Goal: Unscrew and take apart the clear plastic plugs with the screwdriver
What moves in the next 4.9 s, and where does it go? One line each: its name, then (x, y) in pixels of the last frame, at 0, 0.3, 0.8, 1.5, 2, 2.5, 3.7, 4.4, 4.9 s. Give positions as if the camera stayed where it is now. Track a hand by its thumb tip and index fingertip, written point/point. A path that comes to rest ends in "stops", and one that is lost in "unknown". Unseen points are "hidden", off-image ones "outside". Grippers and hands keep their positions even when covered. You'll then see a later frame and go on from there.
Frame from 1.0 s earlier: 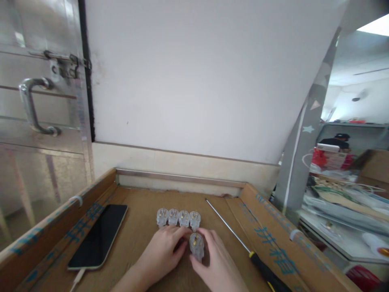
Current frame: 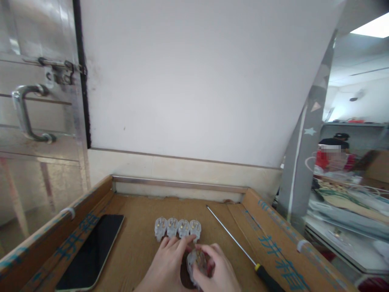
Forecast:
clear plastic plug cover: (201, 261) (202, 258) (205, 247) (205, 245) (204, 244) (205, 239) (198, 246) (211, 241) (203, 251)
whitish plastic plug base: (193, 264) (192, 267) (195, 271) (195, 273) (199, 275) outside stops
brass plug pin: hidden hidden hidden (201, 249) (199, 246) (200, 245) (191, 245) (186, 241) (190, 243)
brass plug pin: (194, 258) (196, 267) (199, 283) (198, 283) (205, 288) (206, 291) hidden (187, 259) (187, 259)
left hand: outside/(197, 239) outside/(197, 241) (189, 264)/(196, 251) (188, 277)/(196, 272) (197, 279)/(205, 278) (202, 284)/(208, 290) (190, 250)/(192, 252) (183, 245)/(184, 245) (186, 248)/(190, 247)
right hand: (199, 267)/(192, 250) (200, 264)/(196, 243) (203, 248)/(203, 231) (205, 250)/(203, 238) (203, 249)/(202, 235) (206, 246)/(205, 231) (198, 255)/(200, 237) (213, 242)/(210, 229) (206, 249)/(201, 234)

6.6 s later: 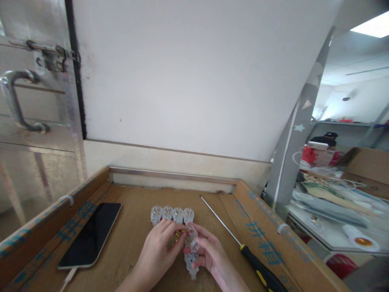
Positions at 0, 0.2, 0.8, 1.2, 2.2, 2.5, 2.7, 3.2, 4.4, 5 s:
clear plastic plug cover: (191, 238) (191, 239) (192, 239) (191, 238) (192, 235) (210, 226) (211, 225) (205, 226) (192, 233) (194, 232)
brass plug pin: (177, 238) (177, 238) hidden hidden hidden (180, 237) (180, 239) (186, 227) (184, 236) (187, 232)
left hand: (183, 234)/(187, 233) (183, 234)/(187, 234) (183, 233)/(188, 229) (183, 234)/(189, 232) (180, 233)/(183, 232) (175, 239)/(177, 240) (175, 239)/(177, 241) (179, 233)/(181, 234) (183, 237)/(186, 240) (184, 236)/(188, 232)
right hand: (195, 236)/(188, 225) (195, 238)/(187, 226) (196, 236)/(188, 225) (196, 235)/(189, 224) (195, 234)/(190, 222) (212, 224)/(210, 215) (215, 224)/(212, 216) (207, 226)/(207, 214) (191, 239)/(192, 220) (194, 238)/(193, 219)

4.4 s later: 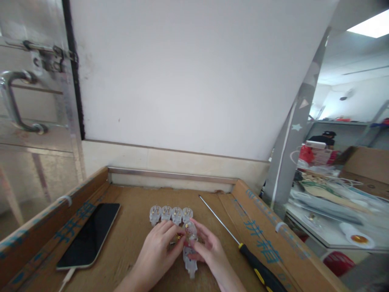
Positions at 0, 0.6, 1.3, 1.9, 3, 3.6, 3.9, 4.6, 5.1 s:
clear plastic plug cover: (191, 232) (193, 231) (195, 226) (193, 229) (189, 242) (190, 244) (192, 234) (194, 240) (194, 239)
brass plug pin: hidden hidden (193, 227) (190, 229) hidden hidden (193, 230) (195, 237) (194, 235)
brass plug pin: (182, 235) (185, 231) (182, 230) (179, 229) (186, 235) (187, 234) (188, 234) (190, 239) (189, 235)
left hand: (182, 237)/(185, 239) (182, 235)/(187, 232) (178, 234)/(181, 235) (179, 231)/(184, 230) (186, 238)/(186, 238) (189, 240)/(189, 241) (187, 243)/(190, 224) (192, 251)/(195, 227) (191, 257)/(194, 226)
right hand: (189, 238)/(190, 219) (192, 237)/(192, 219) (195, 233)/(197, 215) (191, 234)/(194, 217) (187, 251)/(185, 225) (186, 251)/(184, 225) (192, 241)/(191, 220) (200, 229)/(193, 223) (199, 230)/(193, 226)

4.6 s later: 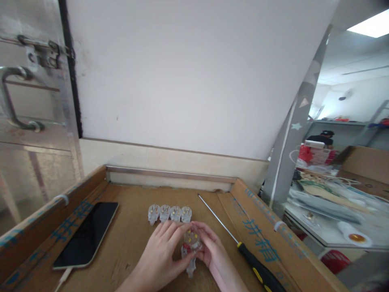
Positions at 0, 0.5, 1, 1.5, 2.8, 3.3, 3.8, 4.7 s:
clear plastic plug cover: (192, 239) (193, 238) (200, 227) (196, 228) (184, 229) (183, 232) (181, 227) (184, 226)
whitish plastic plug base: (189, 261) (185, 256) (186, 255) (183, 236) (180, 230) (179, 232) (181, 221) (185, 220)
brass plug pin: (193, 236) (193, 234) (198, 227) (195, 226) hidden hidden hidden (186, 237)
brass plug pin: (188, 238) (187, 234) (198, 221) (195, 220) hidden hidden hidden (183, 236)
left hand: (190, 250)/(194, 226) (190, 256)/(193, 225) (189, 287)/(190, 242) (183, 258)/(187, 224) (180, 243)/(184, 219) (180, 247)/(185, 219) (175, 232)/(180, 215) (178, 230)/(183, 221)
right hand: (198, 229)/(192, 222) (198, 229)/(191, 225) (203, 222)/(198, 217) (200, 222)/(198, 220) (189, 233)/(184, 218) (191, 233)/(184, 220) (187, 232)/(186, 218) (191, 234)/(188, 221)

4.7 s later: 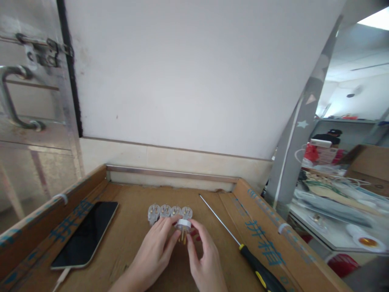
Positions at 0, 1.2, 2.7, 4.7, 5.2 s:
whitish plastic plug base: (184, 222) (188, 221) (183, 229) (192, 224) (192, 224)
left hand: (177, 232)/(183, 222) (178, 235)/(184, 218) (172, 235)/(181, 231) unknown
right hand: (191, 236)/(187, 222) (193, 235)/(192, 221) (190, 241)/(185, 225) (196, 234)/(196, 222) (194, 234)/(195, 222)

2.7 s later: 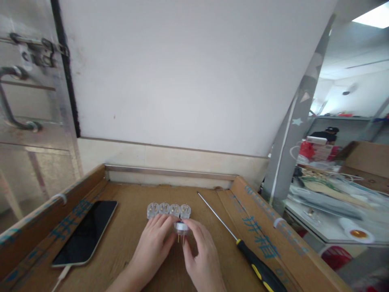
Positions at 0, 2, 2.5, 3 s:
whitish plastic plug base: (182, 225) (189, 221) stops
right hand: (188, 237)/(183, 222) (193, 230)/(194, 218) stops

